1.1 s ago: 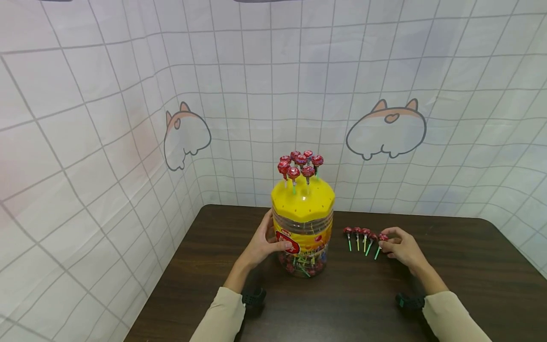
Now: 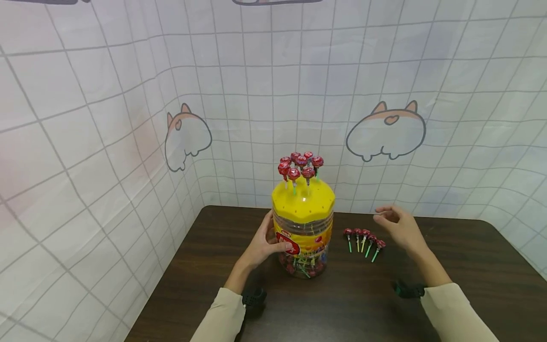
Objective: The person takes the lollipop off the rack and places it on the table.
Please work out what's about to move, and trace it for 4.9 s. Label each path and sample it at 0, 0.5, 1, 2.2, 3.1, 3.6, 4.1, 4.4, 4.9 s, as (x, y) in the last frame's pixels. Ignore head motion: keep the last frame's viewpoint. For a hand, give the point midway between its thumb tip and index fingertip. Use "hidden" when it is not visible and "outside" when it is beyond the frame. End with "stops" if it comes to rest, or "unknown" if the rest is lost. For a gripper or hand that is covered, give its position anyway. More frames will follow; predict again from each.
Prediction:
red lollipop with green stick: (317, 166) (317, 166) (317, 166) (363, 185) (384, 223) (386, 245) (386, 253) stops
right hand: (369, 212) (326, 173) (315, 163) (358, 179) (378, 216) (380, 237) (381, 247) stops

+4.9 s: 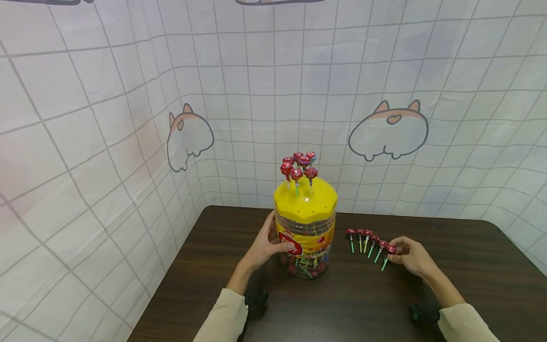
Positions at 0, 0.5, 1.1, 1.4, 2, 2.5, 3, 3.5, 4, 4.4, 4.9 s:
red lollipop with yellow stick: (311, 179) (311, 179) (311, 179) (311, 179) (310, 178) (316, 172) (349, 187) (358, 213) (355, 230) (354, 239) (353, 253)
right hand: (384, 249) (384, 249) (358, 201) (334, 182) (308, 173) (313, 168) (344, 182) (354, 207) (350, 224) (349, 232) (347, 244)

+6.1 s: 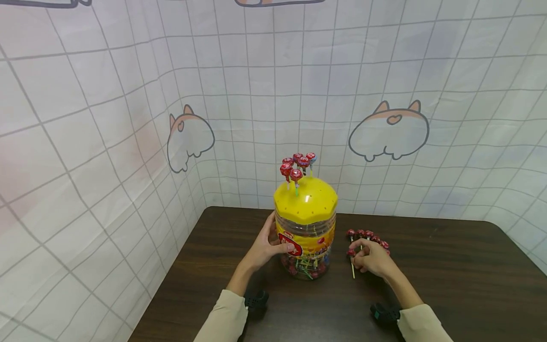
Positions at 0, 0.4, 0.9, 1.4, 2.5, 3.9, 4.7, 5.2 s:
blue and red lollipop with yellow stick: (311, 161) (311, 161) (311, 161) (311, 161) (312, 158) (367, 202) (367, 239) (365, 250)
right hand: (348, 252) (348, 251) (350, 223) (331, 178) (309, 157) (362, 197) (361, 232) (359, 242)

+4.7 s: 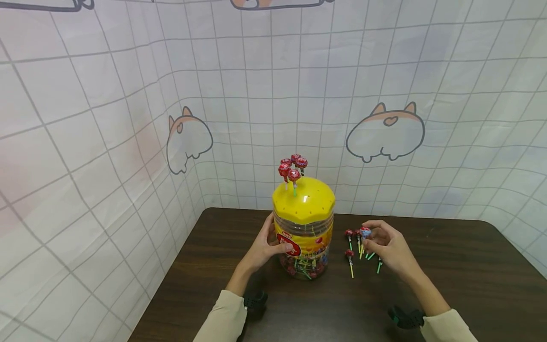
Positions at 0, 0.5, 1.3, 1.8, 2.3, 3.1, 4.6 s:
blue and red lollipop with yellow stick: (364, 238) (362, 250) (360, 257) stops
red lollipop with yellow stick: (302, 167) (302, 167) (302, 167) (302, 167) (302, 167) (302, 167) (362, 181)
right hand: (358, 232) (356, 242) (354, 251) (355, 253) (355, 237) (311, 169) (356, 176)

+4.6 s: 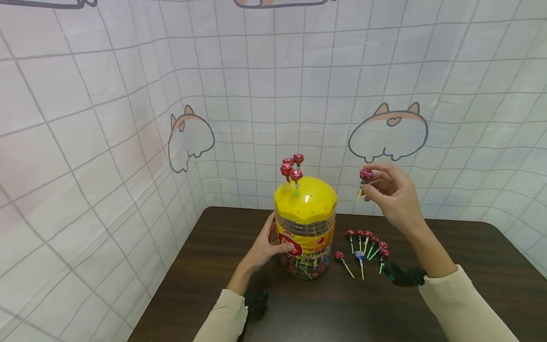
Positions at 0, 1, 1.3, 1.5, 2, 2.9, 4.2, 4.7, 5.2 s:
red lollipop with yellow stick: (364, 181) (376, 239) (373, 251) (371, 258) (370, 261) (369, 265) (368, 269) stops
red lollipop with green stick: (297, 181) (297, 181) (297, 181) (297, 181) (297, 181) (297, 181) (297, 181) (297, 181) (306, 173)
right hand: (358, 177) (370, 232) (367, 243) (365, 249) (363, 254) (363, 258) (301, 177) (294, 176) (303, 169)

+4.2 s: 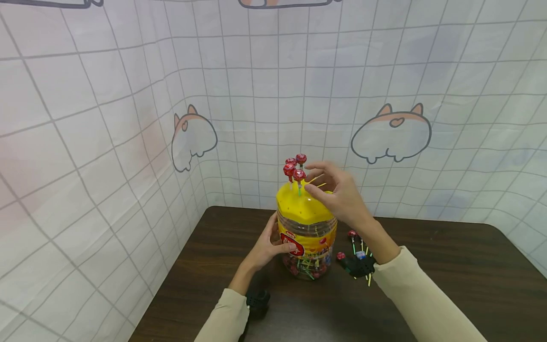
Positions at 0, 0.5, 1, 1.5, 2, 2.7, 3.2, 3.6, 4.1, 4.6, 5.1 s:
red lollipop with green stick: (299, 181) (299, 181) (308, 173) (349, 203) (375, 218) (390, 228) (397, 240) (398, 250) (396, 250) stops
right hand: (303, 177) (297, 176) (306, 169) (346, 199) (369, 212) (383, 221) (389, 230) (391, 242) stops

